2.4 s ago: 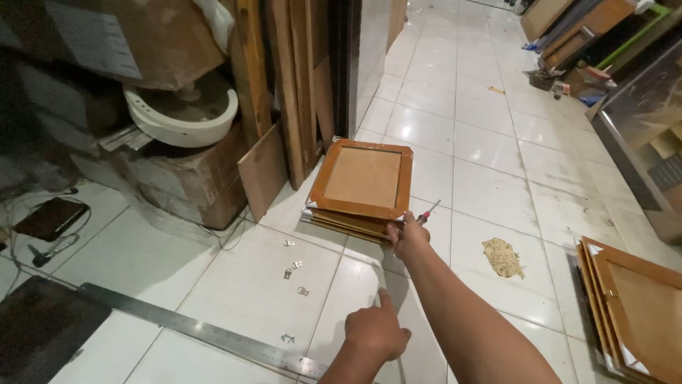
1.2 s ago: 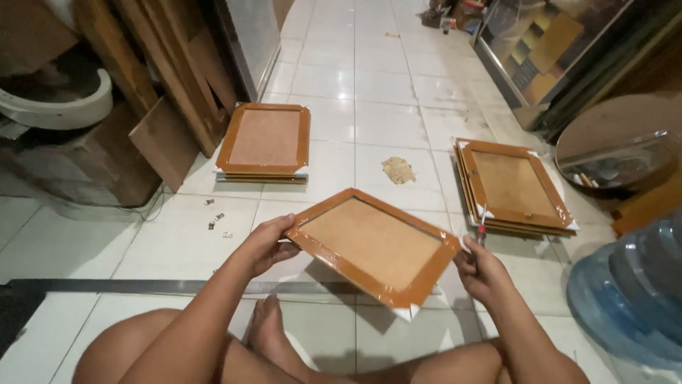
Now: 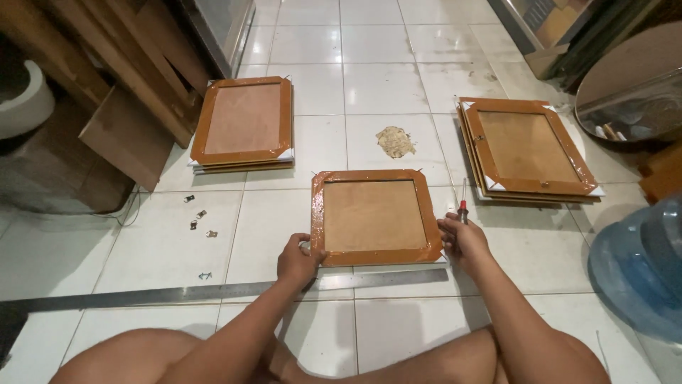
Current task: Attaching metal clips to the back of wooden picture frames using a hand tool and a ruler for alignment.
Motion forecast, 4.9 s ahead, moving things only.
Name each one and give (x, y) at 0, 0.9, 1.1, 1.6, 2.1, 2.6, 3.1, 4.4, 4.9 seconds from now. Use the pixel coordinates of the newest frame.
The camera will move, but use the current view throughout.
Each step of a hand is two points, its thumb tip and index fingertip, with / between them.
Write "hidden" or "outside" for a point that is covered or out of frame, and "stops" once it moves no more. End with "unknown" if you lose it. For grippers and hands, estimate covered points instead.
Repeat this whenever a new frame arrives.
long steel ruler: (229, 291) (229, 291) (221, 286) (222, 259) (231, 246) (228, 252) stops
screwdriver with red collar: (462, 211) (481, 239) (473, 247) (479, 221) (459, 220) (451, 225) (450, 228) (463, 220) (468, 210)
left hand: (325, 252)/(310, 239) (303, 291)/(306, 278) (295, 294)/(298, 281) (287, 259)/(297, 242) (298, 251)/(311, 234) (299, 247)/(301, 237) (299, 245)/(303, 242) stops
right hand: (444, 220)/(447, 215) (460, 255)/(465, 247) (458, 266)/(461, 256) (457, 233)/(459, 229) (444, 239)/(449, 231) (439, 241)/(447, 236) (438, 245)/(443, 238) (446, 232)/(457, 226) (449, 209)/(463, 191)

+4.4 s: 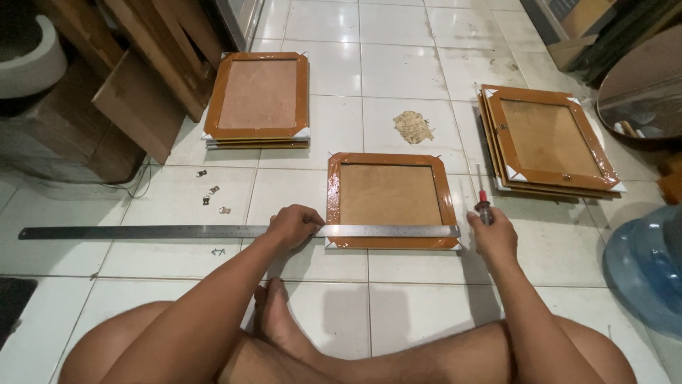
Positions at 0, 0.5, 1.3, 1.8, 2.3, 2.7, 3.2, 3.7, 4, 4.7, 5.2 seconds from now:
long steel ruler: (240, 230) (238, 231) (238, 230) (238, 231) (238, 231) (238, 231) (237, 231) (238, 231) (238, 232) (244, 259) (243, 263)
screwdriver with red collar: (485, 208) (497, 196) (474, 219) (443, 226) (433, 232) (432, 230) (434, 231) (436, 232) (433, 233) (482, 222) (476, 229)
left hand: (315, 225)/(323, 223) (316, 226)/(324, 224) (316, 225)/(323, 222) (316, 226)/(323, 223) (316, 226)/(323, 223) (316, 225)/(323, 223) (316, 225)/(323, 223) (316, 226)/(323, 223) (316, 226)/(322, 223) (326, 262)/(327, 260) (327, 274)/(326, 257)
right hand: (467, 219)/(477, 214) (477, 195)/(492, 177) (440, 212)/(444, 214) (415, 229)/(422, 230) (411, 235)/(416, 236) (414, 231)/(418, 235) (411, 231)/(417, 234) (413, 232)/(419, 237) (413, 234)/(418, 239) (462, 234)/(468, 244) (461, 243)/(468, 251)

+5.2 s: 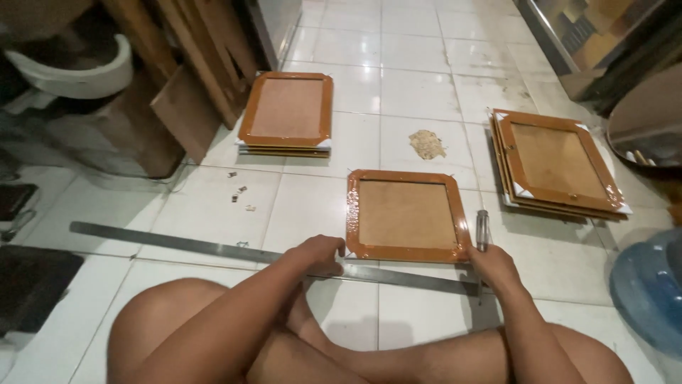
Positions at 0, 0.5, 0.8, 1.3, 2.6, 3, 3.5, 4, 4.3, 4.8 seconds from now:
wooden picture frame: (406, 215) (406, 215) (406, 215) (406, 215) (406, 215) (406, 215) (406, 215) (406, 215) (400, 217) (389, 217)
screwdriver with red collar: (482, 237) (419, 239) (304, 230) (238, 198) (383, 227) (427, 240) (423, 233) (443, 227) (466, 236) (464, 230)
small metal hanger clip: (250, 208) (250, 208) (250, 208) hidden hidden (403, 246) (403, 240) hidden hidden hidden
left hand: (340, 271)/(339, 256) (257, 236)/(267, 233) (240, 241)/(242, 232) (238, 238)/(243, 228) (333, 240)/(332, 234) (403, 249)/(400, 245) (405, 242)/(404, 235) (388, 236)/(382, 227) (359, 233)/(353, 225) (374, 231)/(375, 222)
right hand: (467, 248)/(474, 258) (412, 252)/(410, 243) (301, 241)/(304, 233) (238, 206)/(243, 202) (370, 239)/(367, 243) (401, 245)/(407, 241) (400, 240)/(407, 234) (431, 235)/(439, 231) (450, 248)/(454, 248) (434, 239)/(441, 242)

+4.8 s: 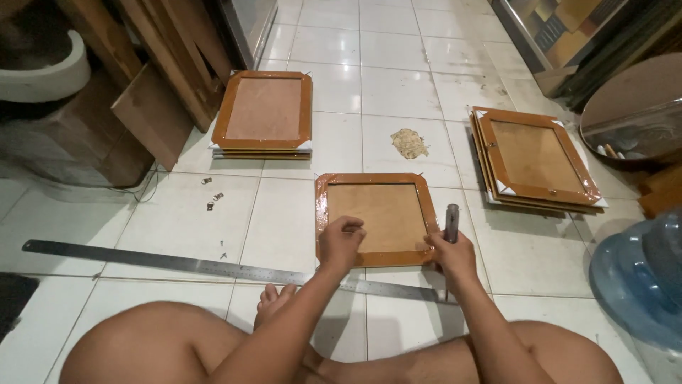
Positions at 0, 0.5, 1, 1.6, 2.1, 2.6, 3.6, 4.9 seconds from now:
screwdriver with red collar: (451, 228) (412, 235) (419, 230) (413, 234) (412, 233) (418, 218) (409, 220) (406, 218)
left hand: (361, 234)/(361, 224) (388, 246)/(392, 236) (385, 246)/(387, 238) (388, 248)/(389, 240) (388, 245)/(387, 239) (382, 251)/(381, 249) stops
right hand: (422, 239)/(429, 241) (390, 246)/(393, 241) (399, 241)/(401, 239) (394, 242)/(392, 241) (392, 242)/(397, 240) (407, 224)/(421, 207) (398, 231)/(416, 198) (397, 229)/(413, 202)

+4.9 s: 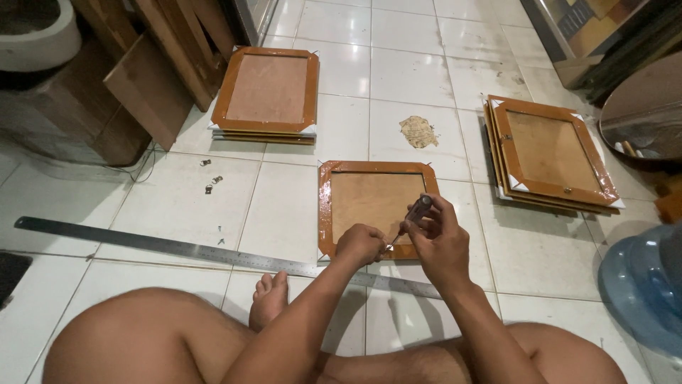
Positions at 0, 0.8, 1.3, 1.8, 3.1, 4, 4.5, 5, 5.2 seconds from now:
screwdriver with red collar: (415, 213) (421, 229) (408, 227) (417, 243) (407, 242) (415, 241) (405, 238) (407, 246) (413, 239)
left hand: (383, 246)/(382, 239) (384, 266)/(382, 243) (385, 261)/(386, 244) (377, 259)/(387, 255) (369, 263)/(391, 260) stops
right hand: (404, 224)/(423, 197) (418, 238)/(413, 219) (402, 215)/(417, 223) (436, 242)/(415, 241) (407, 243)/(431, 234) (423, 250)/(425, 228) (403, 224)/(413, 235) (434, 238)/(408, 250) (426, 230)/(424, 230)

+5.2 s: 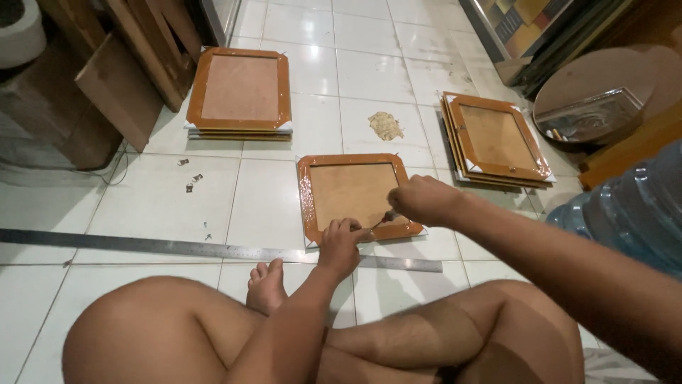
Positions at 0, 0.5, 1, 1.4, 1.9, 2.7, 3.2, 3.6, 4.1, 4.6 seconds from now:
right hand: (400, 205)/(398, 207) (409, 209)/(387, 218) (387, 211)/(381, 182) (392, 203)/(396, 205) (406, 213)/(381, 221) (407, 214)/(386, 220) (386, 209)/(393, 194) (381, 202)/(387, 209) (405, 211)/(383, 220) (398, 210)/(397, 191)

